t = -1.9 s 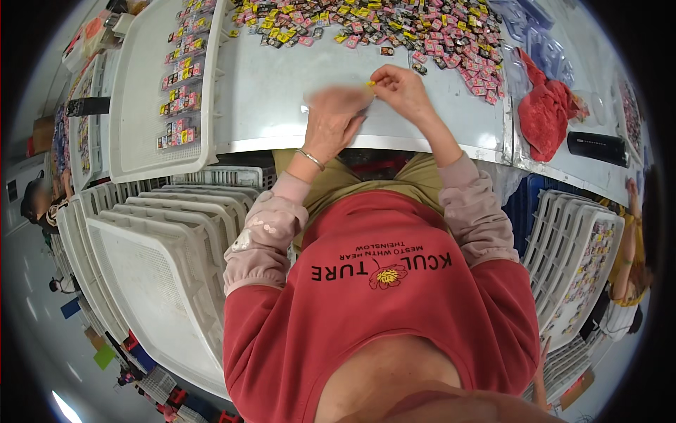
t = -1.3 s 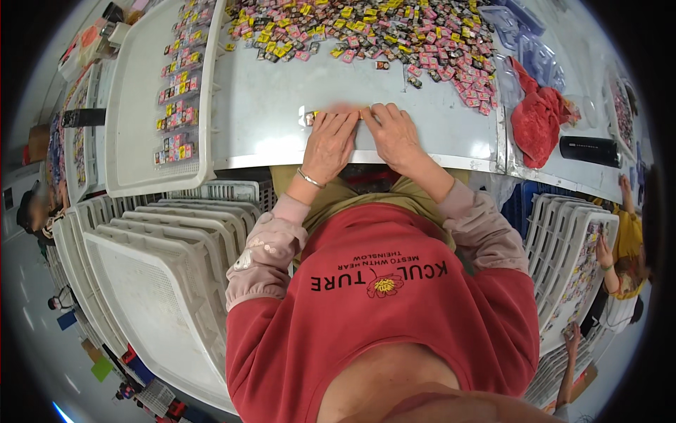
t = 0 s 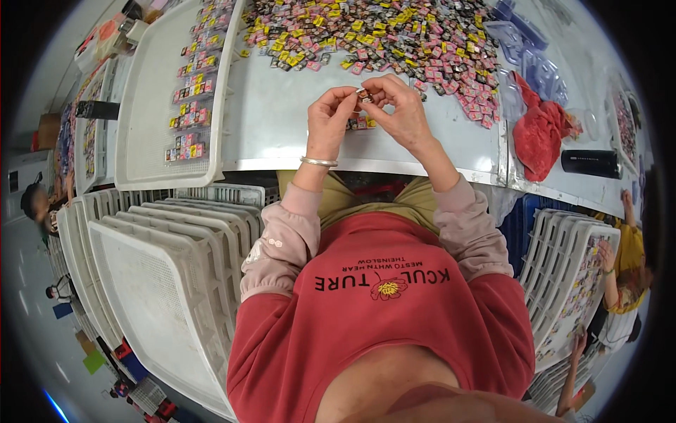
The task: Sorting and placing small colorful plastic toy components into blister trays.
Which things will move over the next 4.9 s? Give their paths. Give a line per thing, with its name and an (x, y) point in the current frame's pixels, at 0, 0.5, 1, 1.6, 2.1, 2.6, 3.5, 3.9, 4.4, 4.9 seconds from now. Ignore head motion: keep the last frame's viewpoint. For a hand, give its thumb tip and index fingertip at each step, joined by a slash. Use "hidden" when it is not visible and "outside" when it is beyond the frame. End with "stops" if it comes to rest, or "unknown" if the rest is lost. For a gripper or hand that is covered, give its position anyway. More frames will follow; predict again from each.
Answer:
clear blister tray: (354, 123) (354, 123) (354, 123) (338, 125) (351, 120) (349, 121) (353, 121) (353, 121) (345, 122) (347, 122)
brown toy piece: (363, 95) (359, 97) (345, 94) hidden hidden (336, 112) (336, 112) (336, 112) (336, 112) hidden
black toy piece: hidden hidden hidden hidden (381, 63) (384, 64) (360, 92) (352, 94) (348, 103) (341, 110)
left hand: (353, 96)/(358, 90) (352, 94)/(354, 90) (324, 96)/(324, 87) (339, 144)/(334, 119) (342, 140)/(344, 113) (339, 139)/(335, 116) (353, 96)/(358, 90) (333, 88)/(338, 86) (330, 123)/(330, 108) (342, 133)/(342, 116)
right hand: (366, 102)/(365, 85) (365, 107)/(358, 87) (348, 95)/(345, 87) (338, 118)/(336, 114) (382, 68)/(374, 59) (377, 74)/(379, 58) (367, 83)/(365, 80) (359, 101)/(346, 83) (348, 112)/(348, 97) (355, 116)/(350, 107)

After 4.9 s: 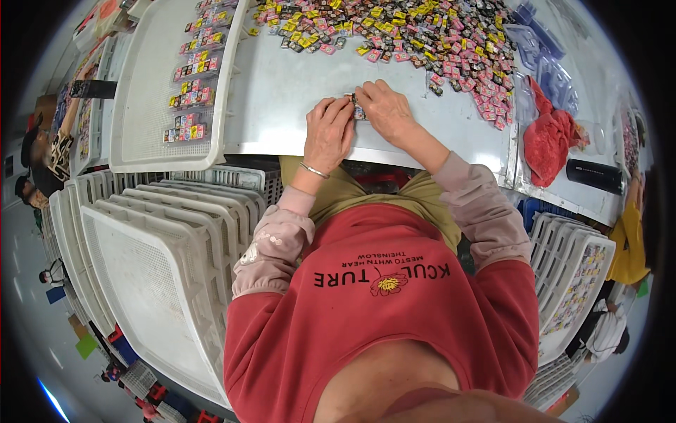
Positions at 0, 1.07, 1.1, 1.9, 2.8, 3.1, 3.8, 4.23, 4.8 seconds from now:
clear blister tray: (357, 110) (360, 108) (361, 110) hidden (370, 105) (336, 60) (339, 94) (346, 94) (198, 6)
yellow toy piece: (384, 113) (384, 113) (384, 113) (384, 113) (397, 111) (368, 66) (370, 106) (377, 105) hidden
brown toy piece: hidden hidden hidden hidden (362, 93) (326, 45) (334, 76) (339, 74) hidden
black toy piece: (352, 97) (356, 98) (356, 98) (356, 98) (371, 93) (338, 47) (344, 83) (350, 78) hidden
pink toy piece: hidden (384, 76) (381, 82) (365, 101) (382, 95) (350, 49) (357, 70) (361, 84) hidden
right hand: (365, 104)/(361, 96) (383, 78)/(381, 69) (381, 82)/(379, 74) (391, 113)/(368, 93) (393, 91)/(396, 95) (369, 50)/(367, 58) (344, 72)/(346, 65) (358, 63)/(354, 55) (354, 66)/(349, 69)

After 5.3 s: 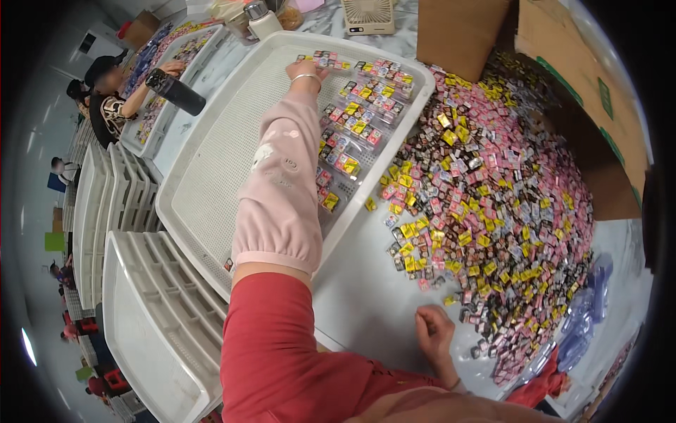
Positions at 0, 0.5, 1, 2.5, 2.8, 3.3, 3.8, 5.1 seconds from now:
clear blister tray: (323, 61) (325, 64) (329, 194) stops
clear blister tray: hidden hidden hidden (536, 355) (536, 355) (536, 355) (536, 358) (417, 375)
large white perforated tray: (280, 153) (280, 153) (280, 153) (279, 153) (281, 160) (271, 166) stops
left hand: (308, 60)/(302, 57) (316, 64)/(308, 64) (330, 42)/(327, 38) (290, 300)/(280, 295) (295, 311)/(286, 304) (371, 337)/(371, 335) (374, 333)/(375, 332) (379, 338)/(384, 332)
right hand: (418, 315)/(419, 312) (415, 318)/(419, 312) (422, 307)/(423, 305) (488, 356)/(495, 351) (569, 345)/(574, 344) (559, 342)/(566, 342) (531, 343)/(533, 341) (422, 345)/(420, 337)

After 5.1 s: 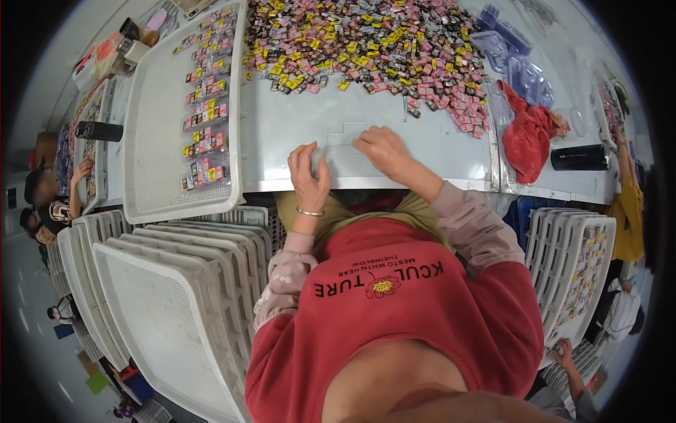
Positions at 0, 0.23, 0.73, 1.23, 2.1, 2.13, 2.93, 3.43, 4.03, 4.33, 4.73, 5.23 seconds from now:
brown toy piece: (370, 88) (367, 89) (354, 102) (340, 117) (330, 142) stops
yellow toy piece: (344, 85) (344, 85) (344, 85) (344, 85) (344, 85) (344, 85) (345, 86) (341, 137) stops
black toy piece: hidden hidden hidden hidden hidden hidden hidden hidden (368, 86) (369, 86) (348, 140) hidden
left hand: (319, 159)/(317, 149) (322, 163)/(320, 151) (319, 137)/(316, 130) (330, 118)/(333, 115) (332, 151)/(325, 140) (332, 151)/(325, 141) (336, 153)/(327, 139) (335, 154)/(331, 140) (335, 157)/(332, 144) (333, 160)/(330, 143) (336, 158)/(330, 143) (338, 156)/(332, 145)
right hand: (367, 146)/(357, 140) (373, 97)/(372, 96) (362, 105)/(348, 87) (347, 115)/(342, 106) (334, 134)/(331, 132) (336, 133)/(332, 131) (347, 85)/(342, 82) (343, 131)/(339, 128) (349, 124)/(348, 119) (374, 92)/(374, 82) (352, 142)/(348, 138) (348, 142)/(348, 134)

